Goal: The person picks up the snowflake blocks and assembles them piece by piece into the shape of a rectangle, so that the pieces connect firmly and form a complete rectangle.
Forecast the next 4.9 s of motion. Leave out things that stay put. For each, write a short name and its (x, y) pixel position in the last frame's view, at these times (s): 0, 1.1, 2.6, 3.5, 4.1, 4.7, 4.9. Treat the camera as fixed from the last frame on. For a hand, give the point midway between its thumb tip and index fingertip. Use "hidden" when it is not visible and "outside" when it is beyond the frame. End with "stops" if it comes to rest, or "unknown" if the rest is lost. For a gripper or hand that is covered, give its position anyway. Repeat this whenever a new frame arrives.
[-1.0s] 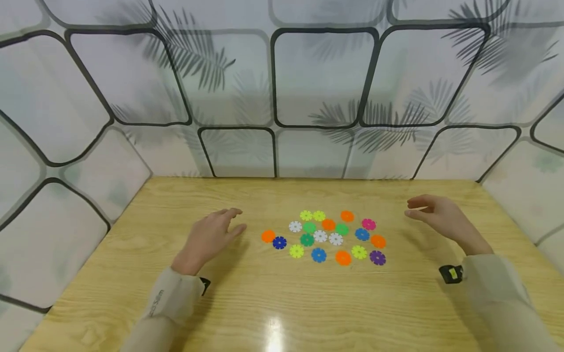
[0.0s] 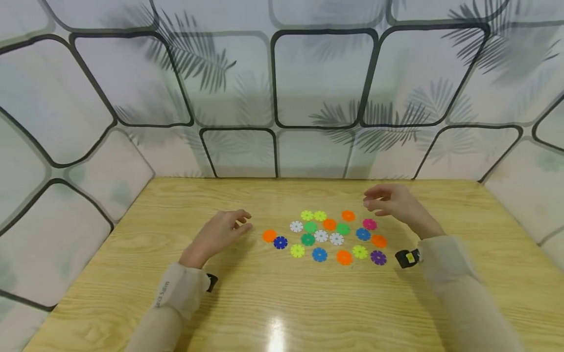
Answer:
orange snowflake block: (270, 236) (270, 236) (270, 236) (270, 235) (265, 234) (257, 229) (259, 230)
left hand: (252, 221) (260, 222) (268, 227) (270, 234) (266, 236) (260, 226) (262, 228)
right hand: (364, 198) (324, 206) (290, 222) (285, 225) stops

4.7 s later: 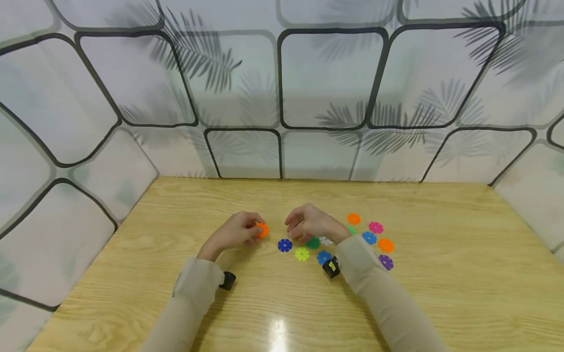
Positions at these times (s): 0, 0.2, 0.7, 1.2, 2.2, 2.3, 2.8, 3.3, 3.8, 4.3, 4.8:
orange snowflake block: (262, 231) (263, 232) (258, 225) (257, 226) (260, 228) (261, 228) (263, 228) (268, 229) (268, 229) (271, 228) (273, 228)
dark blue snowflake block: (285, 245) (285, 245) (285, 245) (285, 245) (285, 243) (286, 244) (291, 231) (295, 228) (294, 224) (290, 224) (285, 225)
right hand: (287, 229) (286, 230) (286, 235) (285, 241) (285, 244) (284, 242) (289, 229) (294, 224) (293, 222) (290, 222) (285, 224)

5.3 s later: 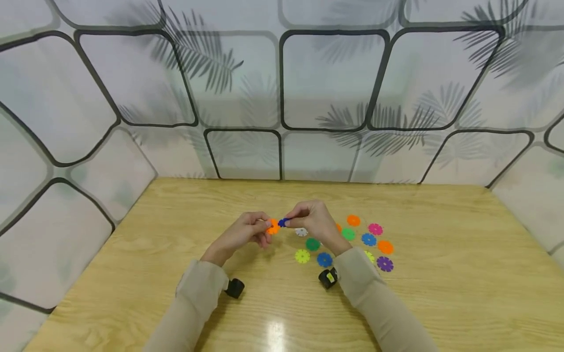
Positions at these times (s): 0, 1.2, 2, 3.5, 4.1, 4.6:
orange snowflake block: (272, 227) (274, 224) (268, 227) (259, 218) stops
right hand: (285, 222) (284, 222) (292, 219) (302, 247) (306, 253) (302, 256)

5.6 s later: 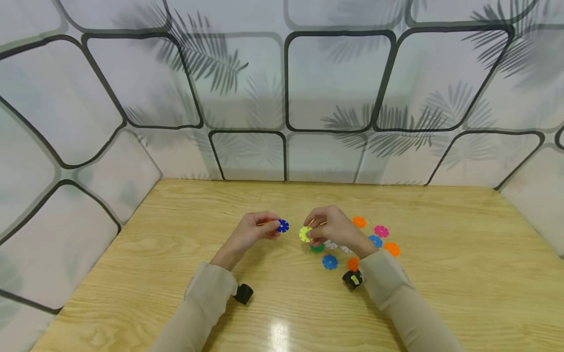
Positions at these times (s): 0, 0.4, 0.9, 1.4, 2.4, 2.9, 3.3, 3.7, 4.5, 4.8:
orange snowflake block: (267, 223) (269, 223) (270, 223) (271, 224) (278, 233) (280, 233) (275, 229) (271, 233) (270, 232) hidden
yellow snowflake block: (306, 234) (302, 230) (298, 227) (297, 225) (297, 226) (297, 227) (297, 228) (292, 223) stops
right hand: (305, 232) (303, 228) (298, 223) (298, 221) (298, 221) (297, 223) (296, 222) (302, 216) (315, 208) (318, 208)

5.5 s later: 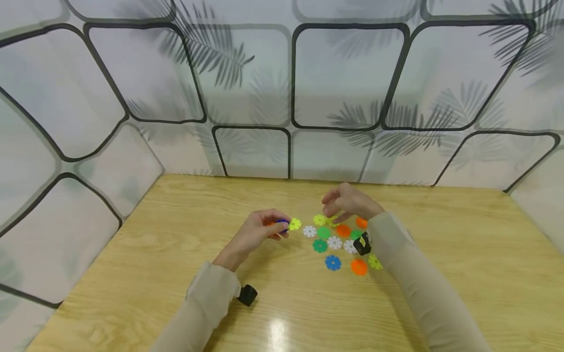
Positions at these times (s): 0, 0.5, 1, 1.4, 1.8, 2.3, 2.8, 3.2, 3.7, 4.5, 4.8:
yellow snowflake block: (319, 220) (319, 220) (319, 220) (319, 220) (319, 219) (315, 211) (313, 216) (313, 219) (310, 224) (302, 226) (302, 225)
right hand: (323, 208) (322, 210) (320, 218) (322, 219) (321, 218) (314, 209) (314, 213) (315, 218) (314, 224) (305, 226) (305, 225)

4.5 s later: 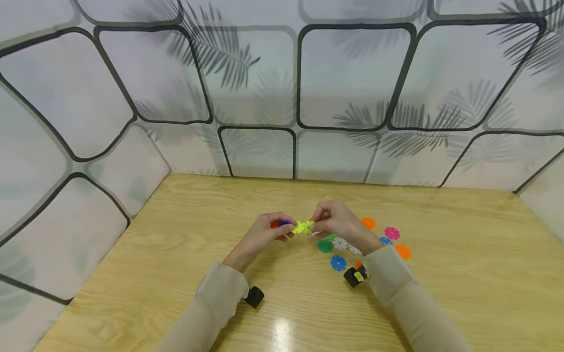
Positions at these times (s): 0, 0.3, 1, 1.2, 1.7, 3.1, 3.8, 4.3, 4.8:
orange snowflake block: (275, 226) (275, 225) (276, 226) (277, 227) (278, 237) stops
yellow snowflake block: (339, 223) (339, 223) (339, 223) (339, 223) (339, 223) (339, 223) (336, 219) (332, 207) (322, 222)
right hand: (310, 226) (310, 225) (310, 225) (309, 225) (308, 227) (336, 223) (335, 223) (327, 212) (320, 218)

